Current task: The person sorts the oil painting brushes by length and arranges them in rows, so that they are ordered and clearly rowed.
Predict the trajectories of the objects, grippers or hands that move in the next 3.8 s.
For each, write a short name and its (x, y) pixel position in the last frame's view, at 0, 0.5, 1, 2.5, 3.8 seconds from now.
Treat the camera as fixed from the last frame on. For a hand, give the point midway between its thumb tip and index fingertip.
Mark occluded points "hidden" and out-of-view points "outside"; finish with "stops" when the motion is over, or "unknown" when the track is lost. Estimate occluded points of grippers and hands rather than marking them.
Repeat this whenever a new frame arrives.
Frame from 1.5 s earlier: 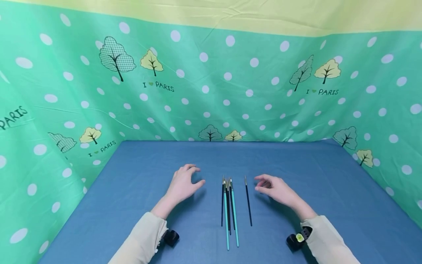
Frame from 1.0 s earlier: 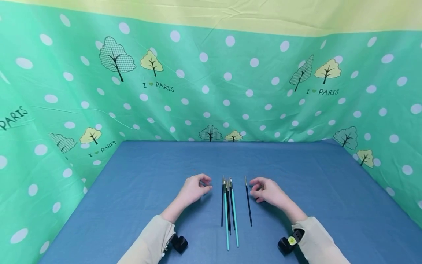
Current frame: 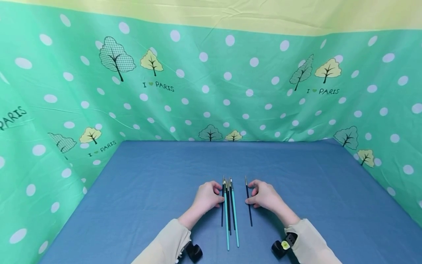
black paintbrush: (249, 201) (250, 199) (255, 188) (250, 164) (247, 163)
right hand: (245, 196) (247, 193) (251, 182) (248, 160) (245, 158)

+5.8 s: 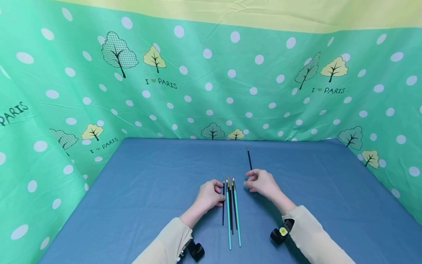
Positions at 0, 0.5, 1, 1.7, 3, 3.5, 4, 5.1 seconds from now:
long teal paintbrush: (237, 213) (237, 213) (237, 213) (238, 212) (242, 214) (252, 216) (258, 216) (260, 215)
right hand: (243, 180) (236, 189) (232, 192) (232, 193) (237, 193) (247, 195) (254, 195) (255, 195)

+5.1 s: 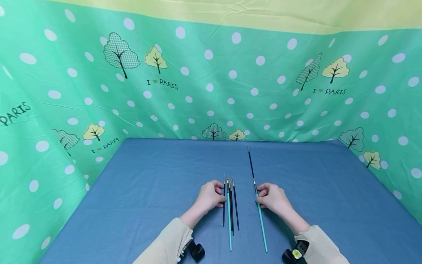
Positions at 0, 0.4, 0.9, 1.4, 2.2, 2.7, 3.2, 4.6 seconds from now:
black paintbrush: (236, 205) (236, 205) (236, 205) (236, 205) (236, 205) (237, 203) (238, 203) (251, 182)
right hand: (255, 196) (255, 196) (254, 192) (240, 191) (233, 199) (233, 198) (234, 198) (249, 176)

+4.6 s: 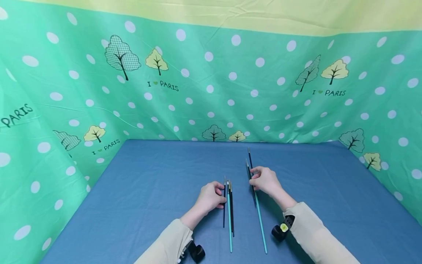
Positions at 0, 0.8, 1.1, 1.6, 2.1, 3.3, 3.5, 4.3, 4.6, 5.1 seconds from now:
black paintbrush: (251, 183) (256, 169) (256, 167) (256, 164) stops
right hand: (249, 177) (255, 165) (255, 163) (256, 161) (255, 161) (254, 166) (252, 169) (239, 186) (235, 191) (229, 198)

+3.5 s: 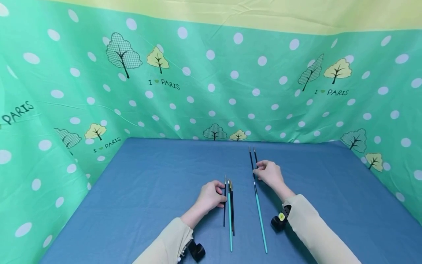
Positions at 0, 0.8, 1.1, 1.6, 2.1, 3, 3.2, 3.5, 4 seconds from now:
right hand: (253, 169) (240, 185) (236, 190) (230, 198) (230, 200) (231, 198) stops

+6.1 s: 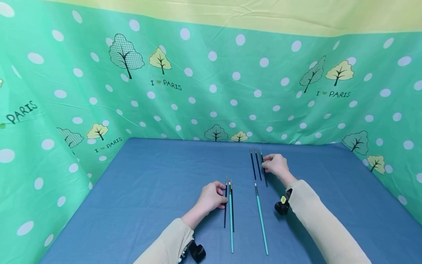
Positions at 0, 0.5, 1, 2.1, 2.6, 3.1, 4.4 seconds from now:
right hand: (262, 162) (262, 160) (261, 159) (263, 163) (250, 174) (237, 187) (231, 196)

